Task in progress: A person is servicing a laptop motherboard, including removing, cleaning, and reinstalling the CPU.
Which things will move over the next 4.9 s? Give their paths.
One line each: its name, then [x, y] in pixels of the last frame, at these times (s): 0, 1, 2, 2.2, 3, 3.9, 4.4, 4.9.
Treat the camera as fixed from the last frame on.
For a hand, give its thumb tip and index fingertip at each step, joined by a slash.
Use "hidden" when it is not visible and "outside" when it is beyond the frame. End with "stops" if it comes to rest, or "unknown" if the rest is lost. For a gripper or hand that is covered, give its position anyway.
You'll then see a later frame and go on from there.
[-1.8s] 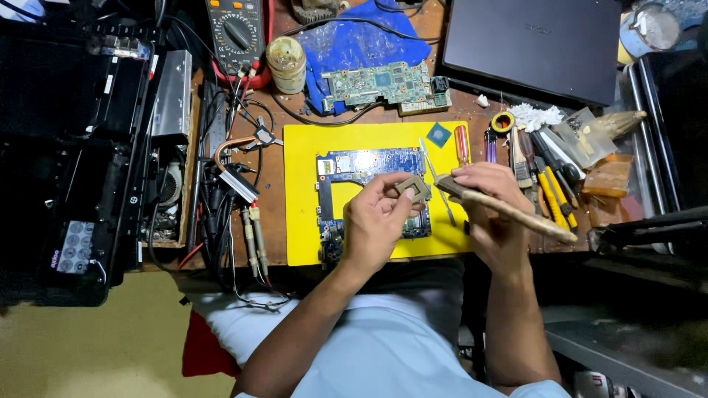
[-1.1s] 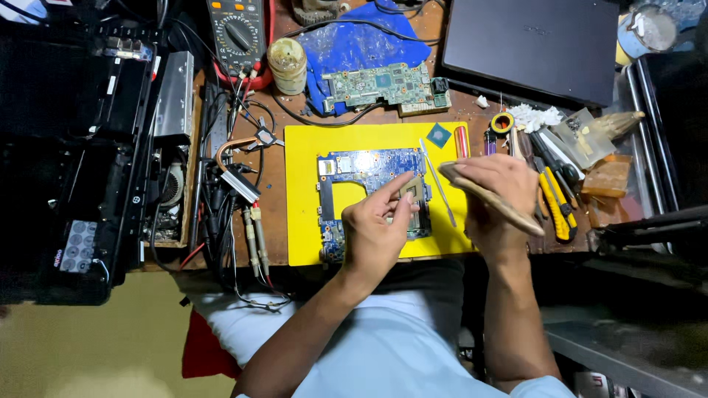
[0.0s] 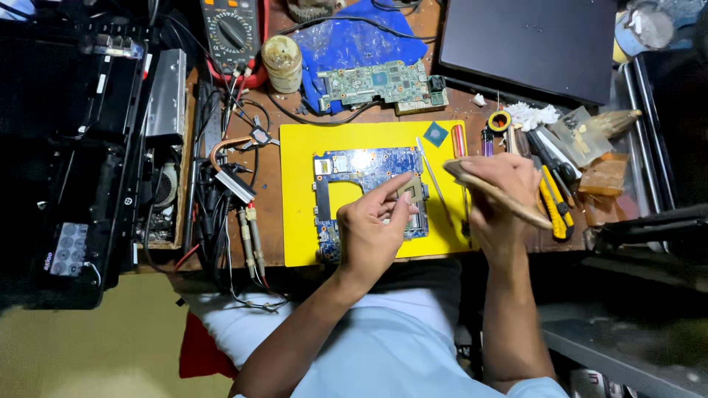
worn wooden-handled brush: [496, 195] [538, 191] [484, 227] [501, 203] [464, 238] [503, 203] [521, 186] hidden
right hand: [459, 185]/[455, 177] [478, 192]/[492, 188] [452, 198]/[446, 200] [459, 190]/[457, 186] [446, 203]/[444, 200] [464, 180]/[478, 183] [508, 179]/[503, 190] [481, 180]/[499, 170]

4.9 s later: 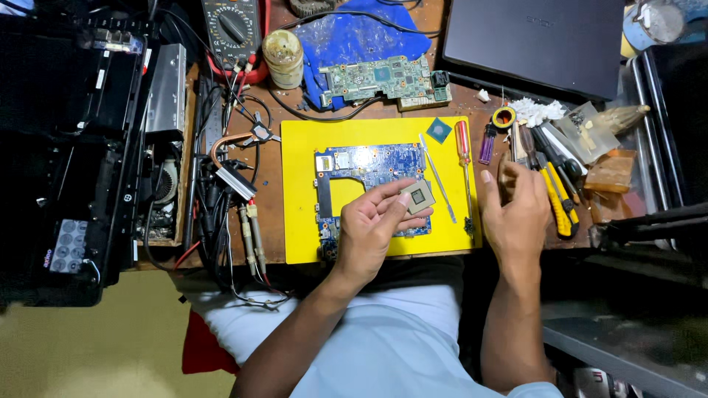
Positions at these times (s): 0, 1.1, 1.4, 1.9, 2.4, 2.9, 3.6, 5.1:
square CPU chip: [417, 197] [418, 195] [415, 198] [402, 210] [388, 215] [374, 212] [382, 209] [373, 208]
left hand: [410, 200]/[414, 182] [329, 190]/[331, 189] [345, 198]/[340, 189] [380, 224]/[373, 209] [377, 222]/[377, 218] [358, 209]/[365, 214] [370, 217]/[374, 206] [360, 213]/[364, 210]
right hand: [486, 176]/[504, 166] [418, 202]/[429, 178] [415, 207]/[425, 184] [397, 223]/[413, 197] [395, 223]/[401, 208] [421, 206]/[414, 199] [392, 221]/[396, 203] [425, 199]/[417, 193]

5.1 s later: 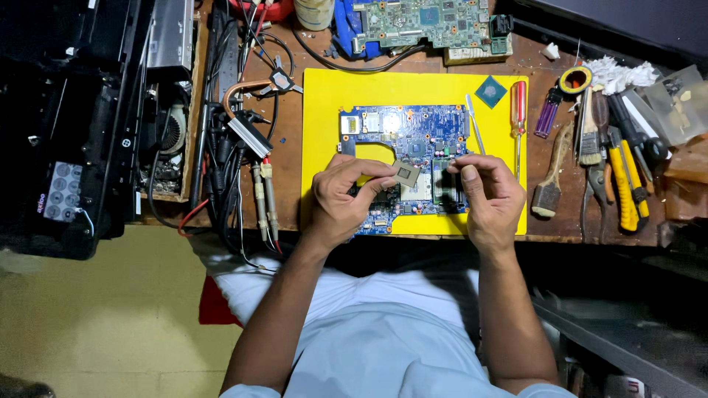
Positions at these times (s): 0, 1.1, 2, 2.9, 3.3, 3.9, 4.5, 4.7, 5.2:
square CPU chip: [405, 174] [408, 179] [423, 175] [413, 186] stops
left hand: [389, 178]/[394, 175] [392, 180]/[397, 176] [399, 180]/[404, 168] [398, 177]/[401, 174] [397, 180]/[400, 172] [404, 189]/[402, 175] stops
right hand: [467, 169]/[459, 161] [449, 178]/[446, 166] [434, 187]/[436, 160] [422, 197]/[416, 174] stops

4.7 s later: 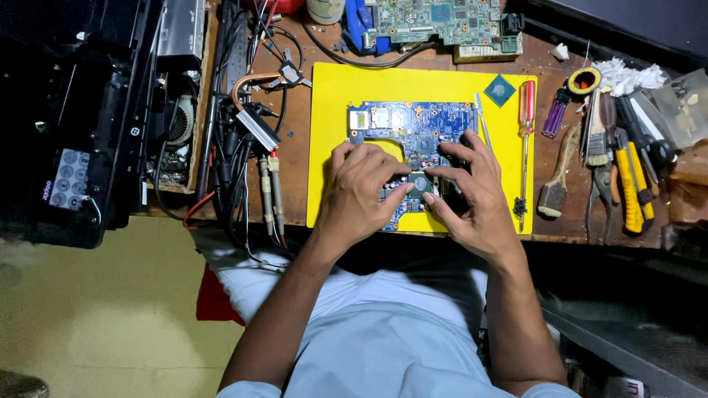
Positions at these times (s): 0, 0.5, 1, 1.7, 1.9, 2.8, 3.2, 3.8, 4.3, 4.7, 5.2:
square CPU chip: [419, 184] [419, 184] [420, 184] [422, 184] [422, 184] [421, 182] [421, 182] [421, 181] [428, 177] [413, 165] [403, 163]
left hand: [411, 186]/[409, 173] [411, 185]/[409, 173] [415, 188]/[412, 177] [420, 194]/[420, 181] [419, 194]/[421, 181] [422, 193]/[425, 178] [422, 191]/[423, 178] [426, 195]/[426, 175] [433, 192]/[433, 163] [396, 171]/[417, 150] [386, 166]/[408, 145]
right hand: [428, 194]/[427, 171] [428, 193]/[428, 172] [437, 189]/[432, 179] [440, 190]/[436, 184] [438, 192]/[433, 187] [437, 192]/[431, 185] [434, 191]/[429, 185] [469, 179]/[456, 173] [473, 178]/[459, 173] [472, 180]/[461, 170] [459, 187]/[451, 175]

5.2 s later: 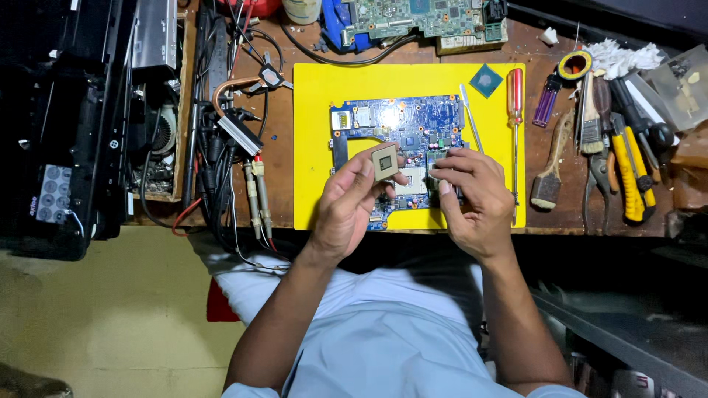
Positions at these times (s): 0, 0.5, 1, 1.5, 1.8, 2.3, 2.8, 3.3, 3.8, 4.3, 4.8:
left hand: [366, 167]/[390, 144] [368, 169]/[390, 143] [372, 170]/[394, 145] [367, 168]/[393, 144] [367, 167]/[394, 147] [374, 169]/[399, 153] [377, 168]/[396, 143] stops
right hand: [443, 184]/[434, 173] [425, 208]/[418, 178] [406, 218]/[402, 186] [407, 220]/[401, 194] [408, 220]/[399, 204] [417, 207]/[417, 177] stops

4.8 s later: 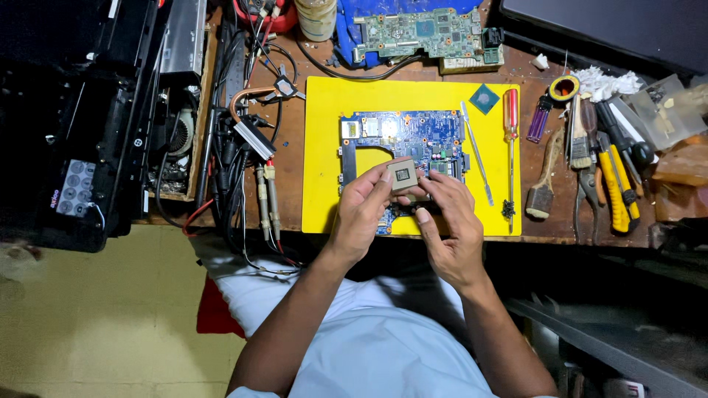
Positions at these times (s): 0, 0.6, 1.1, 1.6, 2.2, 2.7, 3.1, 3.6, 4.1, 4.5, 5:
square CPU chip: [403, 175] [424, 171] [510, 182] [546, 185] [416, 144] [416, 146] [417, 145] [419, 147] [437, 149] [442, 154] [439, 155]
pair of yellow utility knives: [619, 187] [619, 187] [619, 187] [618, 166] [474, 185] [478, 177] [521, 199] [492, 194] [502, 193] stops
left hand: [389, 174]/[406, 159] [421, 174]/[430, 159] [518, 182]/[523, 178] [554, 185]/[557, 184] [424, 140]/[425, 137] [422, 142]/[425, 142] [421, 141]/[425, 140] [425, 143]/[431, 138] [445, 145]/[451, 139] [451, 150]/[455, 144] [449, 147]/[452, 145]
right hand: [420, 212]/[422, 180] [440, 204]/[446, 174] [596, 180]/[597, 172] [605, 180]/[636, 172] [482, 159]/[475, 138] [497, 161]/[490, 132] [504, 180]/[476, 144] [463, 165]/[476, 137] [473, 168]/[486, 142] [472, 167]/[481, 138] [472, 169]/[478, 139]

